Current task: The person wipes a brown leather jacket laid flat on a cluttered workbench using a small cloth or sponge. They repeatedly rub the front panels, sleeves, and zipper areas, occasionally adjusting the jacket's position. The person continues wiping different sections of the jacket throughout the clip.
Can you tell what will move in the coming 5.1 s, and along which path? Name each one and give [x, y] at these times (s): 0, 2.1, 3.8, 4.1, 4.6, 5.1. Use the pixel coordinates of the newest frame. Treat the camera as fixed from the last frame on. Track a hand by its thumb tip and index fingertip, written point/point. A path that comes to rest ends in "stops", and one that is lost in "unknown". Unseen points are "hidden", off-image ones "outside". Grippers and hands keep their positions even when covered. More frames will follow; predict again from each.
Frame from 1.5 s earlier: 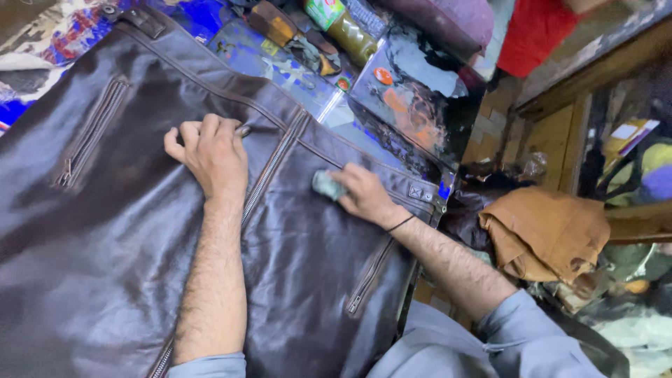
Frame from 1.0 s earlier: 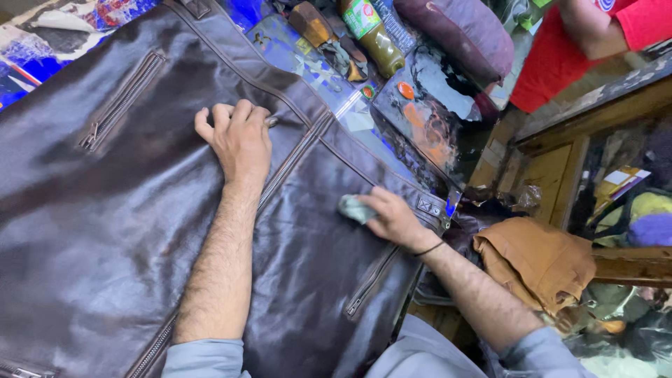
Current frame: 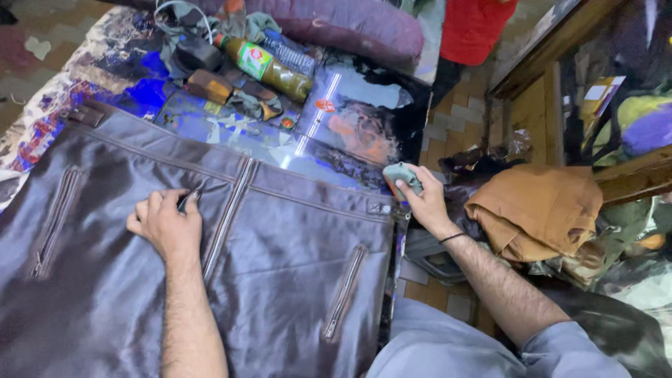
grey-green cloth pad with orange stain: [400, 177] [354, 118] [371, 139] [376, 118] [430, 201] [427, 161]
brown leather jacket: [205, 283] [190, 292] stops
left hand: [195, 197]/[187, 197] outside unknown
right hand: [397, 182]/[401, 167] [366, 119]/[355, 110] [380, 138]/[372, 130] [384, 117]/[373, 115] [441, 191]/[407, 189] [441, 156]/[396, 150]

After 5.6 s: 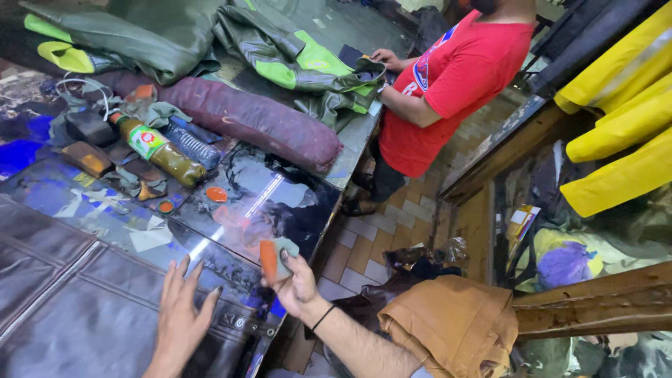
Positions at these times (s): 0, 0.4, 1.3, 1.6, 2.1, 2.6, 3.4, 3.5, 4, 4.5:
grey-green cloth pad with orange stain: [276, 258] [287, 219] [273, 234] [272, 237] [271, 205] [265, 224] [282, 223] [277, 203] [282, 204] [267, 238]
left hand: [214, 293]/[198, 265] outside outside/[22, 374] outside/[22, 372] outside/[23, 367] outside/[24, 367] outside/[21, 371] stops
right hand: [286, 251]/[272, 247] [286, 217]/[285, 209] [280, 226]/[266, 227] [282, 225]/[269, 225] [284, 211]/[272, 205] [282, 214]/[272, 211] [288, 219]/[275, 218] [288, 210]/[277, 205] [282, 218]/[277, 210] [279, 226]/[267, 223]

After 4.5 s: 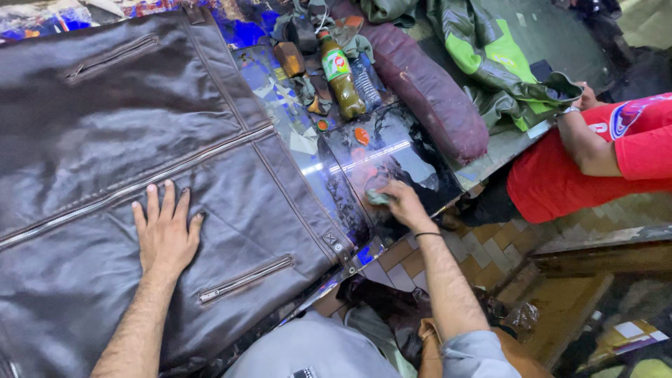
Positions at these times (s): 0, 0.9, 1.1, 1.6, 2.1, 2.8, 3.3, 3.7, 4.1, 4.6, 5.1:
grey-green cloth pad with orange stain: [378, 197] [364, 217] [324, 248] [327, 245] [311, 261] [197, 287] [259, 225] [184, 229] [178, 230] [224, 252] [254, 173]
brown leather jacket: [121, 196] [121, 196] outside outside outside outside outside outside outside outside outside
left hand: [202, 216]/[186, 190] [192, 206]/[185, 187] [151, 176]/[141, 156] [142, 165]/[127, 147] [161, 161]/[149, 143] [149, 147]/[142, 144] [147, 146]/[138, 143] [148, 146]/[139, 142] stops
right hand: [394, 193]/[385, 185] [369, 216]/[369, 204] [333, 246]/[330, 232] [333, 246]/[331, 233] [319, 264]/[317, 248] [214, 287]/[219, 268] [227, 243]/[235, 229] [209, 223]/[211, 207] [196, 229]/[197, 210] [240, 251]/[247, 234] [245, 186]/[254, 172]

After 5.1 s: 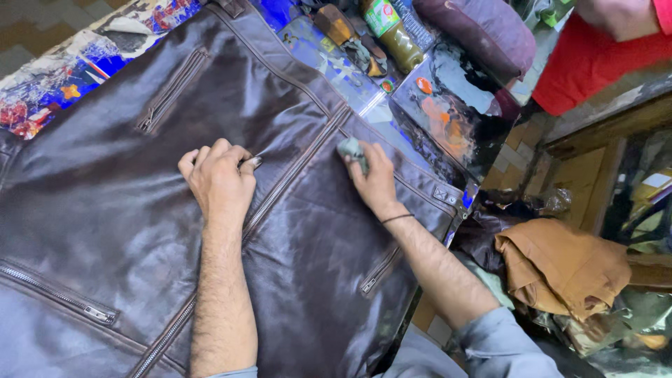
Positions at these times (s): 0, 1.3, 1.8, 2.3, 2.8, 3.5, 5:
grey-green cloth pad with orange stain: [353, 153] [417, 195] [405, 168] [393, 199] [403, 174] [414, 152] [296, 193]
brown leather jacket: [220, 262] [296, 261] [325, 279] [541, 287] [541, 287] outside [167, 311]
left hand: [256, 161]/[249, 160] [250, 160]/[244, 160] [248, 167]/[237, 165] [238, 193]/[225, 163] unknown
right hand: [347, 169]/[353, 152] [401, 220]/[401, 200] [400, 183]/[405, 166] [396, 198]/[397, 187] [407, 171]/[406, 161] [420, 149]/[417, 138] [292, 219]/[288, 202]

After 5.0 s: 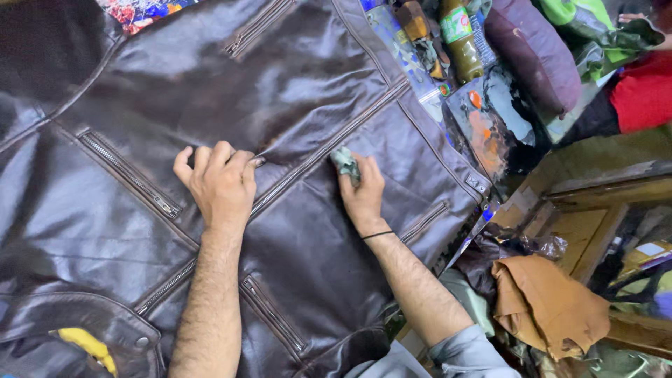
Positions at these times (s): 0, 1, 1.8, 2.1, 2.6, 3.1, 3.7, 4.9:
grey-green cloth pad with orange stain: [344, 163] [387, 245] [407, 235] [444, 234] [428, 203] [393, 302] [367, 305] [370, 296]
brown leather jacket: [247, 215] [252, 213] [263, 185] [277, 204] [255, 201] [254, 206] [253, 212] [264, 206]
left hand: [256, 158]/[250, 159] [237, 167]/[235, 166] [242, 178]/[239, 168] [395, 345]/[372, 316] [360, 354]/[361, 311] [363, 352]/[364, 325] [369, 356]/[367, 343] [369, 356]/[369, 345]
right hand: [332, 187]/[335, 169] [371, 274]/[372, 265] [410, 245]/[410, 237] [450, 232]/[448, 219] [437, 203]/[425, 194] [406, 295]/[407, 280] [388, 291]/[384, 278] [401, 277]/[392, 269]

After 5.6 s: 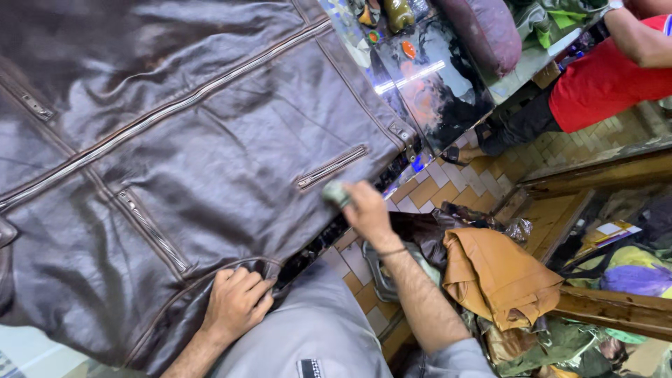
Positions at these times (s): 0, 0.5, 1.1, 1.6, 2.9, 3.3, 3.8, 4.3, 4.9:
grey-green cloth pad with orange stain: [336, 193] [378, 173] [355, 116] [323, 136] [303, 45] [432, 82] [417, 92] [436, 99] [344, 134]
brown leather jacket: [173, 110] [189, 103] [162, 115] stops
left hand: [271, 293]/[273, 281] [279, 285]/[273, 268] [294, 231]/[263, 203] [301, 191]/[270, 169] [308, 97]/[280, 66] [292, 113]/[245, 86] [350, 93]/[331, 65] [351, 96]/[332, 68] [188, 198]/[148, 179]
right hand: [359, 191]/[360, 178] [371, 193]/[373, 182] [353, 138]/[347, 121] [339, 118]/[329, 107] [316, 63]/[308, 41] [426, 90]/[428, 76] [425, 94]/[424, 82] [441, 108]/[434, 98] [351, 133]/[342, 123]

